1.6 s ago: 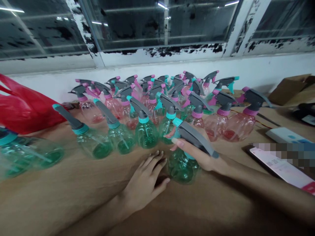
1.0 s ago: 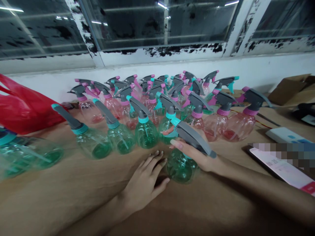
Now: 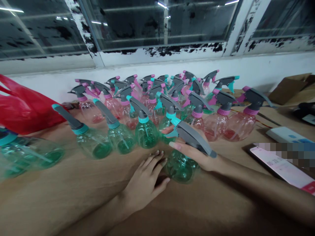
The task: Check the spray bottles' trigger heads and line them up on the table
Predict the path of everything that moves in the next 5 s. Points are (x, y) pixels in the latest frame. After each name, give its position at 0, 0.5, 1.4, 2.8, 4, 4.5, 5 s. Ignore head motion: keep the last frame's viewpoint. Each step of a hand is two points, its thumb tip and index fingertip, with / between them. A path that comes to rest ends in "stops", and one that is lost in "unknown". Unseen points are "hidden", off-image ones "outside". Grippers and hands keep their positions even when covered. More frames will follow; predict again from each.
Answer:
right hand: (172, 147)/(167, 133) (169, 149)/(163, 136) (170, 145)/(169, 141) (171, 146)/(168, 139) stops

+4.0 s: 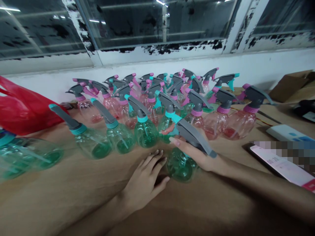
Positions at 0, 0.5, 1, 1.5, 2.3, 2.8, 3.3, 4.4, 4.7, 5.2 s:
green spray bottle with grey trigger head: (184, 156) (183, 156) (183, 157) (83, 207) (53, 152) (51, 144) stops
green spray bottle with grey trigger head: (86, 136) (86, 136) (86, 136) (86, 136) (83, 143) (82, 149) (114, 193) (186, 158) (188, 160) (188, 160)
left hand: (167, 178)/(167, 161) (167, 177)/(167, 162) (168, 180)/(168, 160) (108, 216)/(87, 183) (60, 163)/(45, 152) (48, 170)/(21, 154) (115, 229)/(100, 189) (184, 187)/(173, 149) (173, 181)/(170, 155) (173, 182)/(171, 159)
right hand: (173, 142)/(169, 138) (171, 143)/(167, 136) (171, 143)/(168, 137) (23, 224)/(39, 182) (52, 128)/(70, 109) (50, 133)/(60, 120) outside/(76, 186) unknown

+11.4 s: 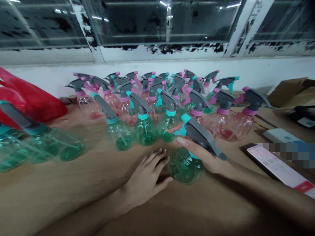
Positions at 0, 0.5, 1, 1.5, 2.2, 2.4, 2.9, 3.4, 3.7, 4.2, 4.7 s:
right hand: (178, 141)/(173, 136) (179, 142)/(170, 130) (177, 141)/(172, 134) (178, 142)/(173, 135) (181, 141)/(180, 144) (179, 141)/(174, 133) (178, 142)/(172, 134) (179, 141)/(172, 135) (179, 141)/(172, 132) (179, 142)/(173, 135) (179, 141)/(177, 138)

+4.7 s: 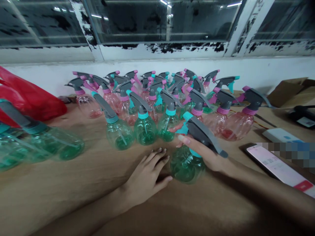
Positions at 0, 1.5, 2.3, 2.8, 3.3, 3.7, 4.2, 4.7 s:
green spray bottle with grey trigger head: (190, 155) (146, 169) (83, 168) (84, 133) stops
green spray bottle with grey trigger head: (117, 127) (117, 127) (117, 127) (116, 130) (123, 129) (123, 131) (135, 155) (164, 158)
left hand: (171, 178)/(170, 158) (152, 199)/(135, 160) (81, 191)/(64, 170) (87, 160)/(69, 148) (91, 149)/(71, 133) (85, 166)/(70, 143) (135, 188)/(120, 155) (168, 188)/(157, 155)
right hand: (179, 140)/(177, 138) (114, 172)/(113, 156) (3, 205)/(18, 146) (86, 113)/(92, 111) (101, 112)/(105, 99) (99, 115)/(100, 98) (107, 144)/(114, 127) (175, 181)/(165, 130)

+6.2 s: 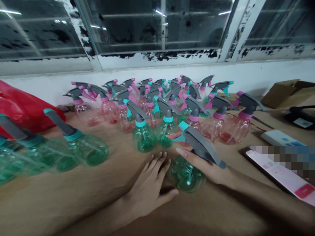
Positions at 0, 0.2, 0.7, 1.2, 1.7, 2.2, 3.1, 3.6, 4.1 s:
right hand: (178, 152)/(173, 140) (178, 151)/(172, 140) (178, 151)/(173, 144) (181, 148)/(174, 137) (180, 148)/(176, 139) (180, 148)/(176, 140) (179, 148)/(175, 140) (182, 146)/(175, 140) (180, 146)/(173, 130)

